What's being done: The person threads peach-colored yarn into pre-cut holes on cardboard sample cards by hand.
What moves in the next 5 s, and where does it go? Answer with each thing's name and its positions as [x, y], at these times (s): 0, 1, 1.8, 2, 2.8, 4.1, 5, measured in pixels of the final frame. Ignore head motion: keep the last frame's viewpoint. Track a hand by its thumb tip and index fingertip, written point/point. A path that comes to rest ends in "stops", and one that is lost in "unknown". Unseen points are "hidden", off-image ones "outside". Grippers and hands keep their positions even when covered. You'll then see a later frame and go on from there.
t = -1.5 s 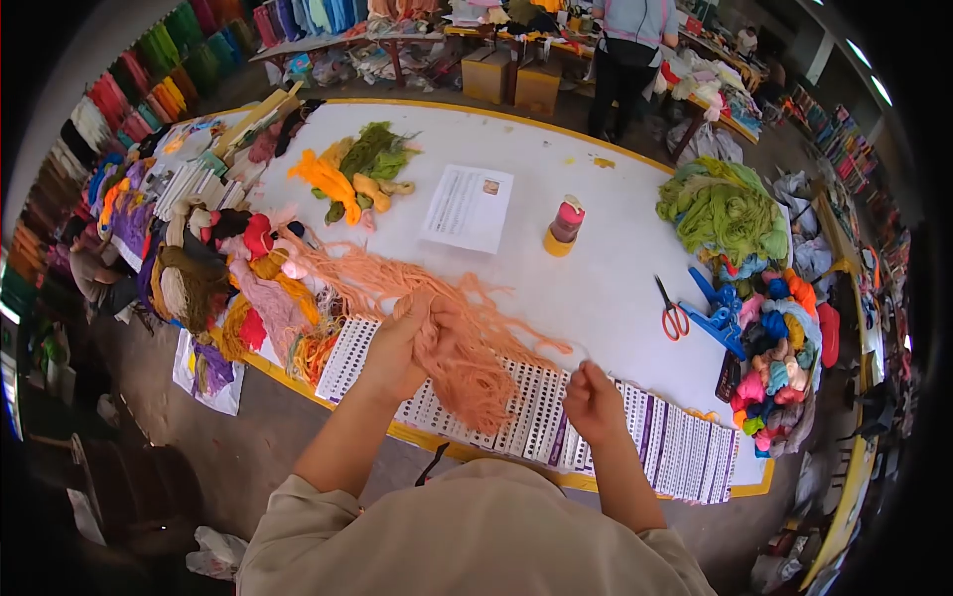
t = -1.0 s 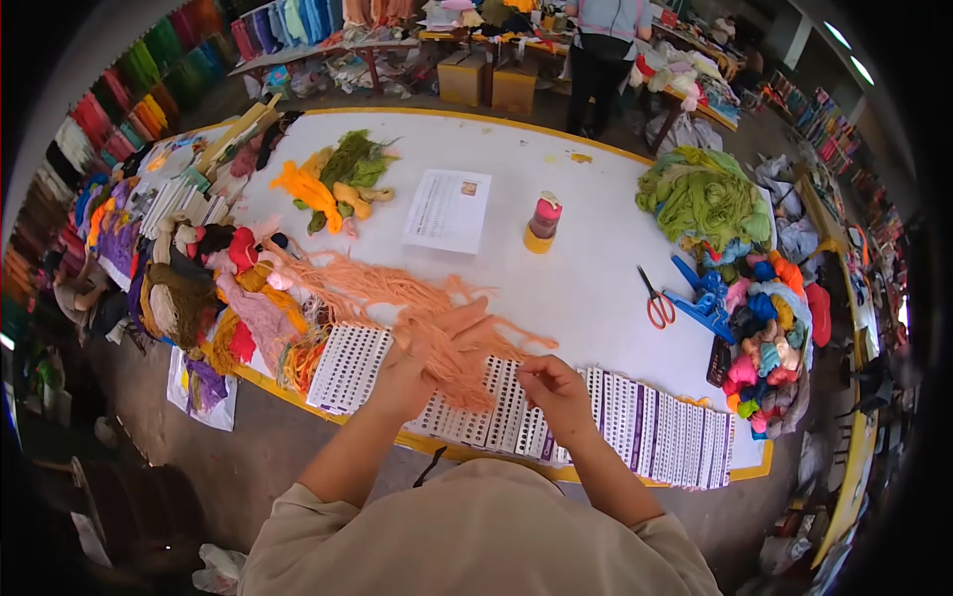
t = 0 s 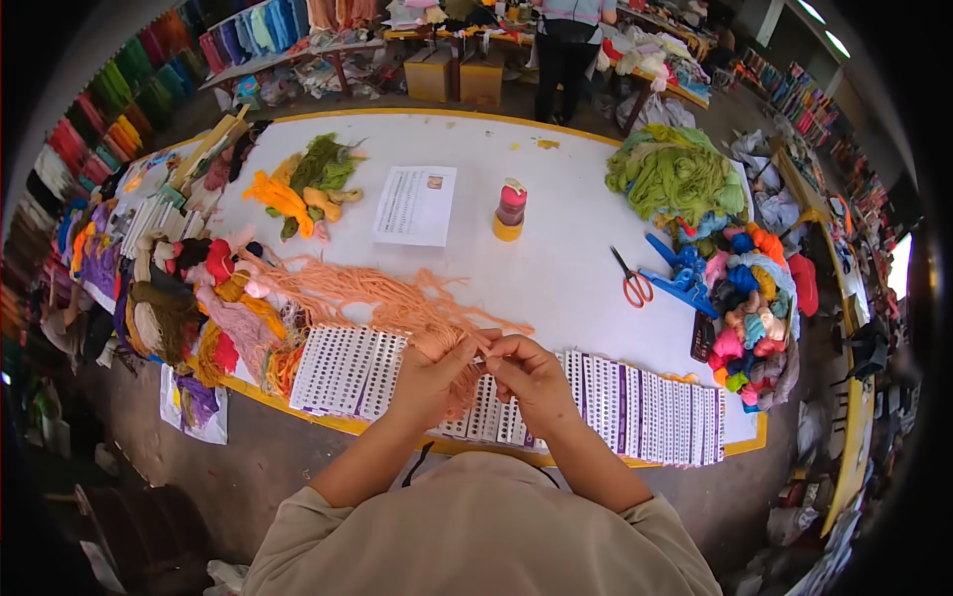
peach yarn bundle: [444, 355] [473, 356] [383, 355] [391, 338] [466, 338] [494, 323] [486, 289]
peach yarn strand: hidden hidden [626, 395] [680, 412] [622, 369] [624, 370] [520, 325]
left hand: [471, 343]/[490, 343] [516, 359]/[534, 356] [298, 309]/[300, 308] [327, 299]/[337, 294] [532, 365]/[526, 366] [545, 347]/[548, 348] [477, 284]/[486, 297]
right hand: [492, 361]/[492, 359] [533, 369]/[532, 368] [723, 378]/[725, 380] [738, 387]/[737, 387] [548, 352]/[548, 355] [546, 354]/[543, 358] [544, 359]/[546, 347]

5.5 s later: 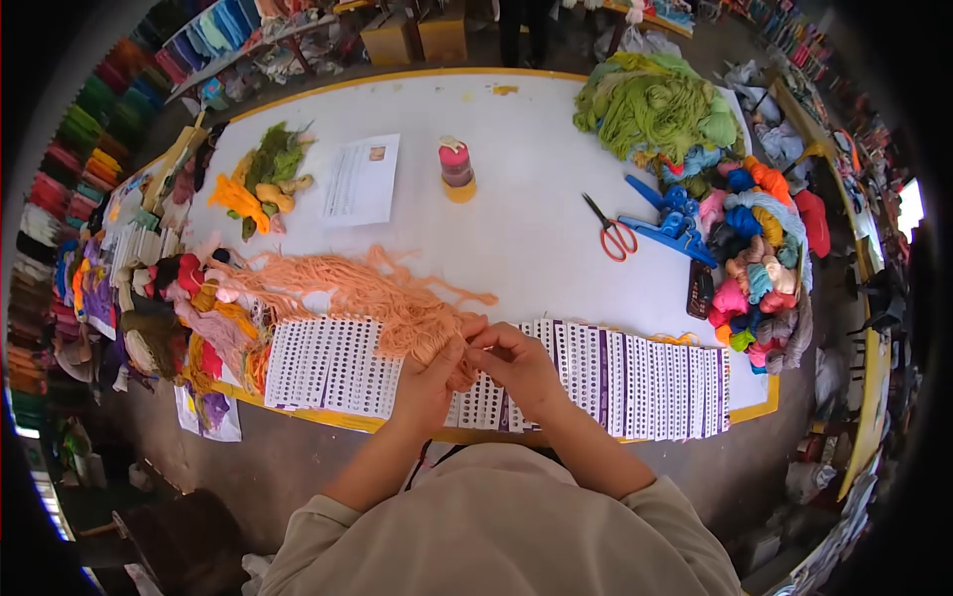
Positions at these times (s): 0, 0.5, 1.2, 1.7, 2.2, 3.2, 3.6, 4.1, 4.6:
peach yarn bundle: [423, 328] [413, 368] [413, 377] [410, 380] [416, 375] [414, 308] [426, 317] [432, 308] [434, 304]
peach yarn strand: hidden hidden hidden hidden hidden [653, 346] [616, 332] stops
left hand: [453, 342]/[476, 331] [452, 375]/[477, 372] [456, 393]/[484, 385] [449, 387]/[482, 378] [467, 384]/[493, 369] [469, 323]/[471, 327] [510, 336]/[505, 340] [512, 327]/[512, 331] [501, 322]/[504, 326]
right hand: [473, 354]/[473, 349] [481, 397]/[479, 396] [483, 400]/[481, 396] [486, 404]/[484, 401] [493, 397]/[490, 398] [593, 322]/[589, 325] [522, 323]/[523, 324] stops

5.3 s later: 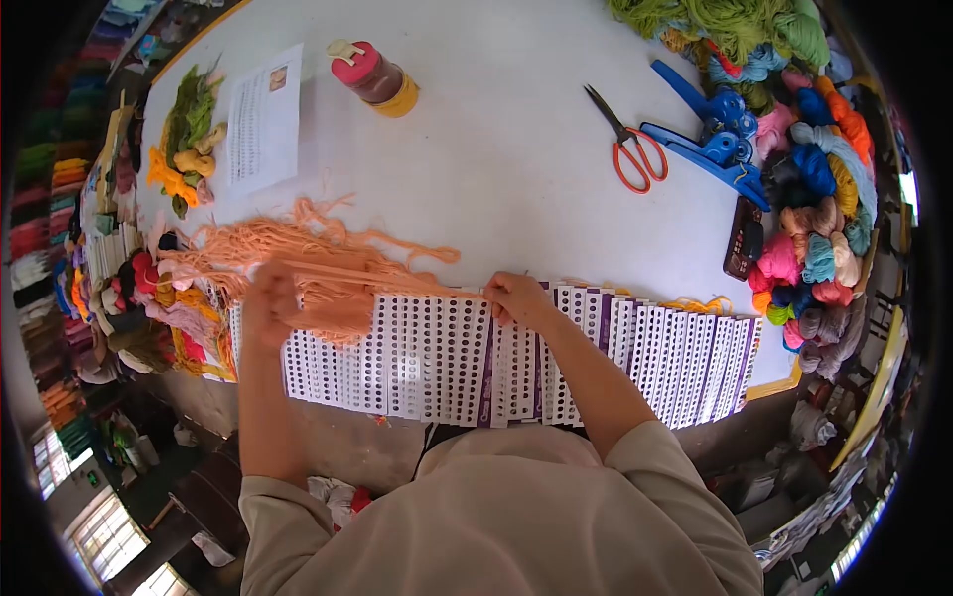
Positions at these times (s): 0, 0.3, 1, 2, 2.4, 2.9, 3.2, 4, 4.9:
peach yarn bundle: [320, 298] [299, 313] [300, 451] [292, 493] [302, 497] [311, 497] [313, 496] [323, 476] [317, 309]
left hand: [276, 265]/[274, 275] [247, 299]/[273, 292] [346, 473]/[370, 460] [331, 511]/[357, 510] [347, 518]/[372, 513] [357, 519]/[387, 508] [360, 520]/[394, 506] [385, 504]/[416, 477] [207, 306]/[199, 315]
right hand: [490, 292]/[491, 300] [485, 302]/[487, 300] [378, 481]/[382, 474] [385, 523]/[385, 514] [382, 527]/[382, 516] [393, 529]/[392, 518] [407, 525]/[404, 517] [406, 505]/[405, 499] [755, 344]/[750, 353]

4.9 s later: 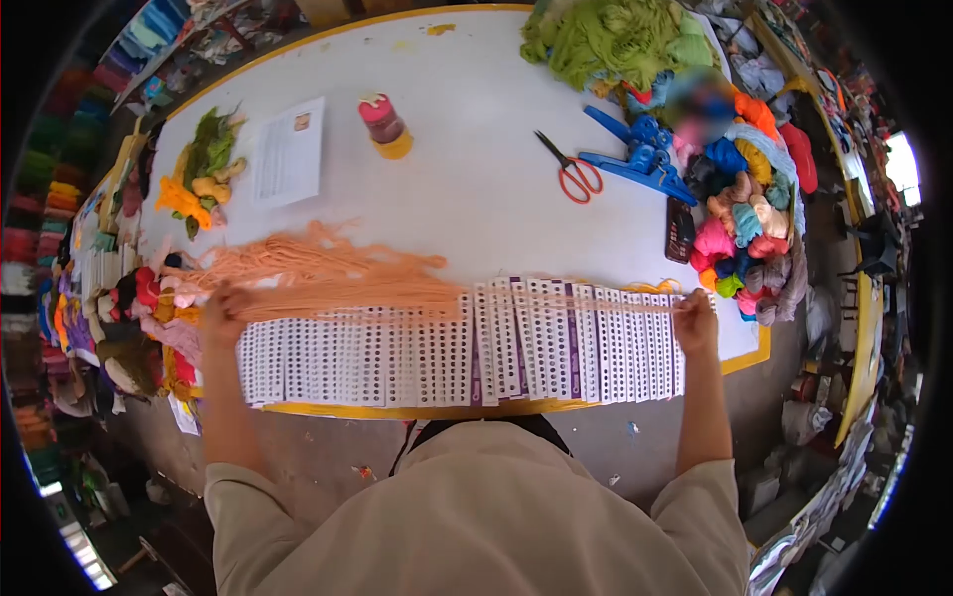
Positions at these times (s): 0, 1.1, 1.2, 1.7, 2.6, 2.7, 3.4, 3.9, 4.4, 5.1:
peach yarn bundle: [328, 299] [387, 284] [388, 280] [386, 271] [336, 270] [338, 255] [363, 366] [389, 464] [550, 472] [548, 392]
peach yarn strand: [573, 302] [580, 287] [580, 286] [577, 286] [421, 273] [427, 265] hidden hidden hidden hidden
left hand: [229, 285]/[220, 291] [475, 295]/[470, 301] [475, 292]/[473, 300] [462, 282]/[465, 285] [281, 237]/[293, 244] [305, 236]/[323, 249] [395, 378]/[432, 361] [451, 476]/[481, 461] [610, 447]/[632, 451] [610, 378]/[622, 367]
right hand: [700, 289]/[697, 296] [487, 285]/[488, 284] [487, 284]/[488, 284] [486, 283]/[487, 290] [486, 286]/[487, 292] [484, 289]/[484, 290] [453, 377]/[447, 379] [478, 477]/[478, 472] [646, 448]/[639, 446] [623, 380]/[618, 379]

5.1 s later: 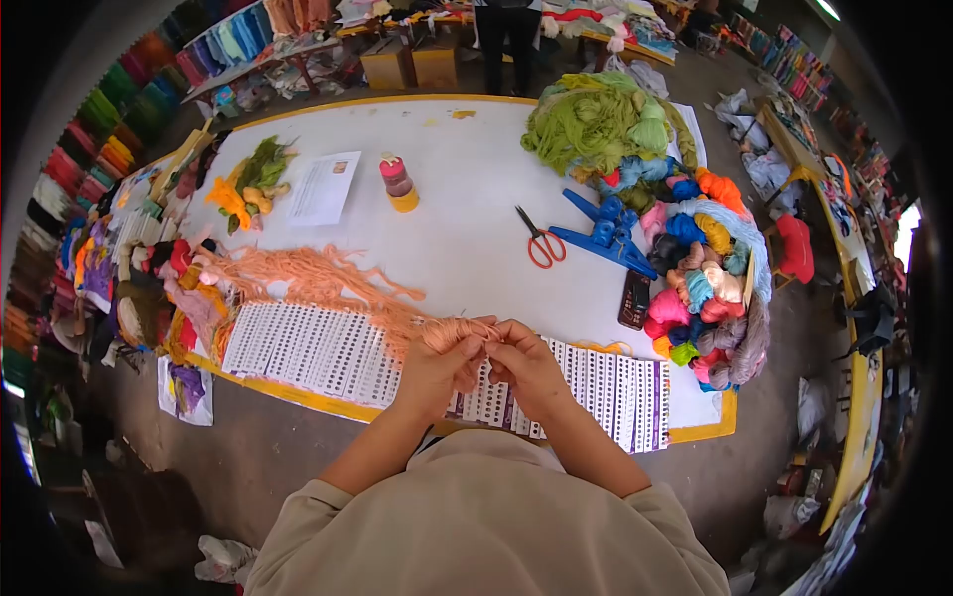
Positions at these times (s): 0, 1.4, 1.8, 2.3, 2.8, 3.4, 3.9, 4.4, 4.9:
peach yarn bundle: [429, 332] [378, 304] [382, 302] [388, 297] [386, 302] [367, 257] [401, 262] stops
peach yarn strand: hidden [547, 321] [540, 323] [543, 324] [529, 318] [420, 269] hidden hidden hidden
left hand: [475, 332]/[490, 331] [455, 324]/[452, 329] [455, 325]/[453, 328] [450, 314]/[449, 319] [450, 323]/[450, 324] [366, 240]/[373, 252] [428, 262]/[447, 263] [422, 264]/[444, 269] [438, 267]/[455, 272]
right hand: [490, 342]/[488, 342] [472, 313]/[474, 315] [465, 317]/[467, 319] [462, 320]/[464, 324] [463, 319]/[464, 323] [463, 324]/[472, 317] [442, 281]/[444, 282] [458, 278]/[455, 281] [451, 282]/[449, 285]

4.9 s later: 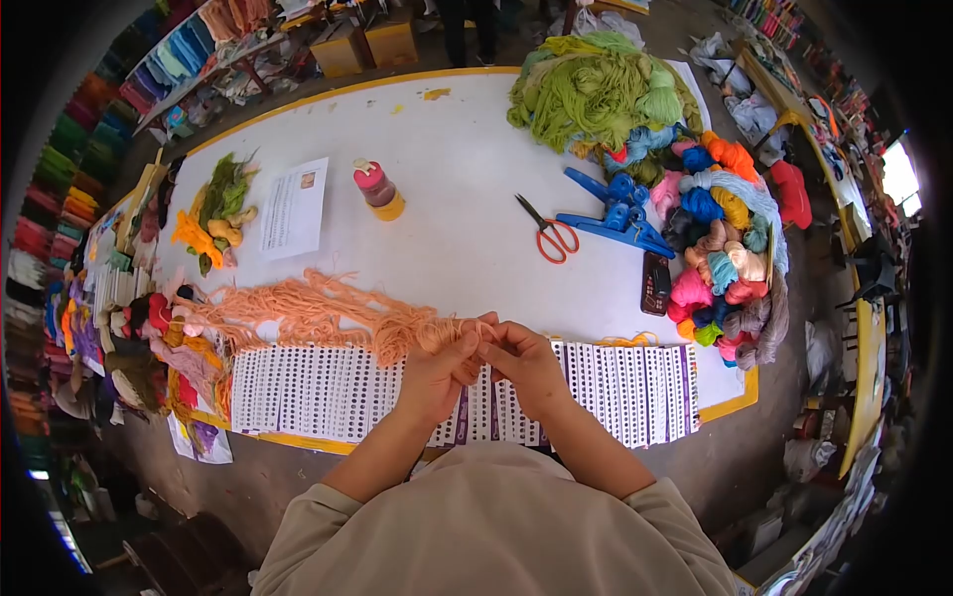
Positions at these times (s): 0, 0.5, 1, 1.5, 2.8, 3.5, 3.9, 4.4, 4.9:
peach yarn bundle: [417, 331] [404, 320] [323, 362] [381, 346] [390, 339] [359, 327] [412, 328] [411, 344] [408, 346]
peach yarn strand: hidden hidden [672, 392] [606, 354] [584, 354] [424, 319] hidden hidden hidden
left hand: [464, 331]/[485, 331] [439, 321]/[457, 329] [212, 329]/[216, 331] [465, 328]/[469, 334] [474, 350]/[470, 355] [312, 272]/[317, 287] [420, 315]/[432, 297] [454, 331]/[476, 330] [454, 329]/[476, 330]
right hand: [483, 344]/[479, 344] [508, 349]/[506, 356] [758, 366]/[757, 366] [515, 337]/[514, 337] [493, 338]/[495, 340] [493, 336]/[495, 341] [474, 332]/[475, 325] [481, 345]/[477, 343] [486, 341]/[482, 341]

